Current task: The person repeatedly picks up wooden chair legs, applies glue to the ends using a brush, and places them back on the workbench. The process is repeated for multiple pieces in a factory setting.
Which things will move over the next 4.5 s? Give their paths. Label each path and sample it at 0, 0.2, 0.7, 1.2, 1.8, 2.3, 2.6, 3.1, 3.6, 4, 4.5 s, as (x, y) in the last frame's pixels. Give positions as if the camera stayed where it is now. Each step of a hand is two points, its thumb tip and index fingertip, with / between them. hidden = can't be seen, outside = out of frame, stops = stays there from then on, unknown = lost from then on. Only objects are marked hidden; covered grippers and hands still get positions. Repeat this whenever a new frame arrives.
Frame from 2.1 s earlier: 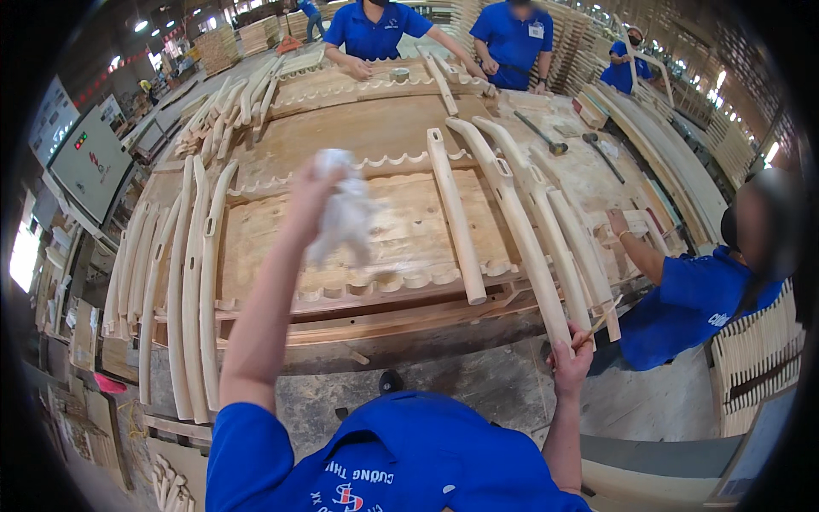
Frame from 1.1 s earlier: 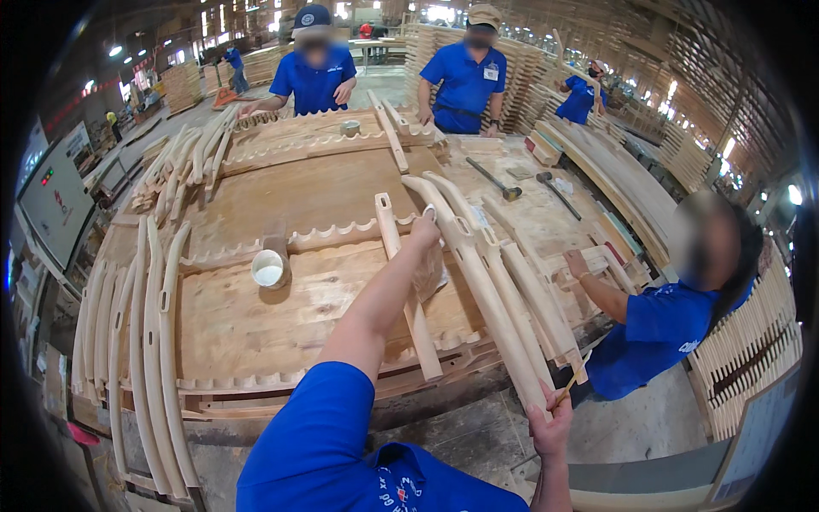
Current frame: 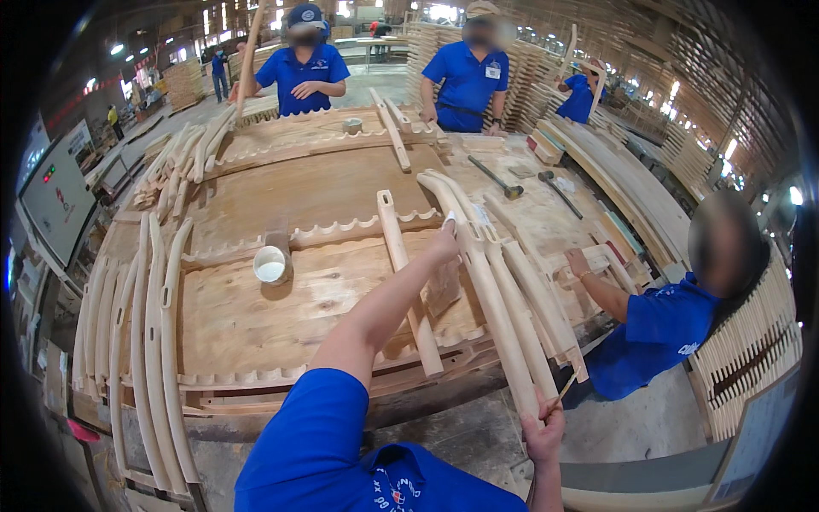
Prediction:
white cloth rag: (444, 271) (452, 285) (267, 224) (212, 239) (253, 261) (242, 258) stops
thin wooden glue brush: (564, 389) (567, 387) (541, 377) (574, 395) (562, 379) (495, 317) (428, 289) (321, 265) (298, 264) (284, 263) (297, 270)
long curved wooden chair leg: (485, 282) (491, 286) (470, 268) (491, 270) (483, 249) stops
short slotted wooden chair leg: hidden hidden hidden hidden hidden (84, 321) (84, 321) (84, 329) (117, 312) (234, 358) (260, 398)
left hand: (456, 244)/(453, 214) (461, 257)/(458, 229) (256, 194)/(250, 155) (192, 217)/(196, 196) (252, 244)/(252, 229) (103, 313)/(102, 312) (105, 359)/(102, 358) (109, 331)/(111, 338) (171, 392)/(162, 383) (298, 453)/(286, 448) (310, 465)/(306, 459)
right hand: (522, 416)/(541, 415) (521, 411)/(536, 408) (514, 392)/(533, 391) (544, 400)/(556, 390) (531, 380)/(539, 377) (488, 344)/(497, 339) (437, 304)/(438, 307) (347, 275)/(352, 274) (316, 245)/(319, 245) (297, 254)/(298, 253) (313, 276)/(316, 275)

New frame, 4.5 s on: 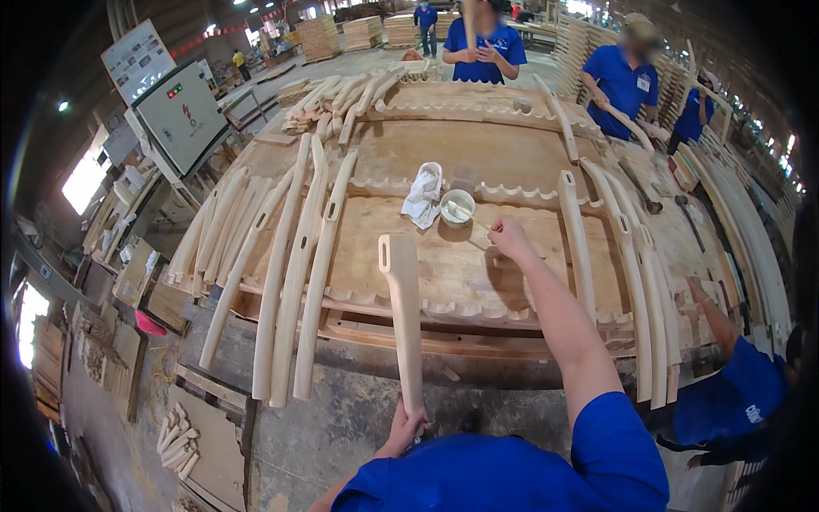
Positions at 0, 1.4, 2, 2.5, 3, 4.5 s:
thin wooden glue brush: (476, 220) (483, 209) (448, 233) (448, 236) (450, 235) (443, 241)
right hand: (492, 229)/(492, 230) (492, 220)/(494, 218) (467, 237)/(475, 237) stops

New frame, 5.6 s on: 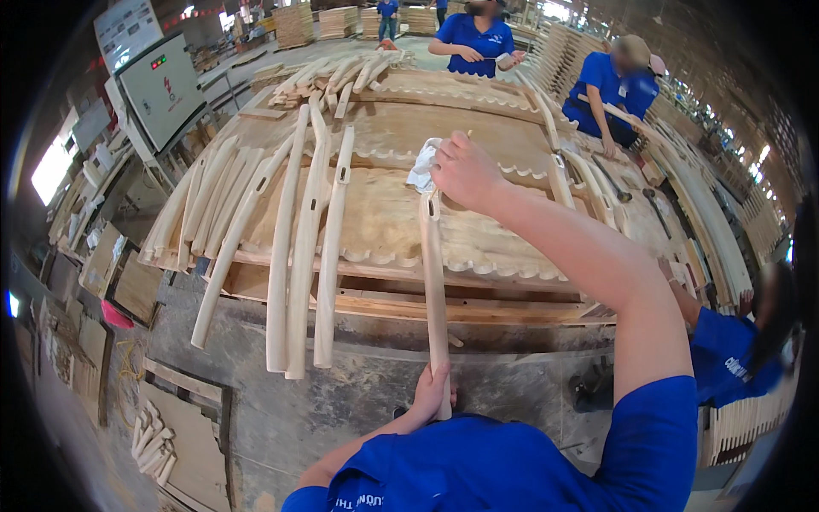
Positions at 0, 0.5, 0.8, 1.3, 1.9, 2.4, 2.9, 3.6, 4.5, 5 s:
thin wooden glue brush: (443, 177) (461, 198) (453, 195) (454, 208) (539, 238) (699, 335) (706, 355) (598, 253) (475, 182) (477, 190)
short slotted wooden chair leg: (435, 300) (425, 297) (421, 298) (421, 299) (444, 270) (590, 216) (583, 227) stops
short slotted wooden chair leg: (218, 196) (218, 196) (218, 196) (218, 196) (218, 196) (218, 196) (218, 196) (218, 196) (215, 173) (226, 121)
left hand: (445, 360)/(447, 368) (432, 360)/(439, 372) (428, 361)/(437, 373) (426, 359)/(438, 373) (456, 375)/(443, 359) (604, 259)/(594, 241) (598, 259)/(587, 245) (240, 216)/(234, 210) (205, 216)/(192, 218) (213, 225)/(222, 229)
right hand: (445, 170)/(444, 169) (480, 204)/(485, 204) (470, 198)/(476, 200) (468, 216)/(476, 218) (546, 260)/(535, 264) (687, 359)/(681, 357) (695, 374)/(691, 373) (626, 266)/(624, 266) (494, 183)/(494, 184) (491, 202)/(492, 204)

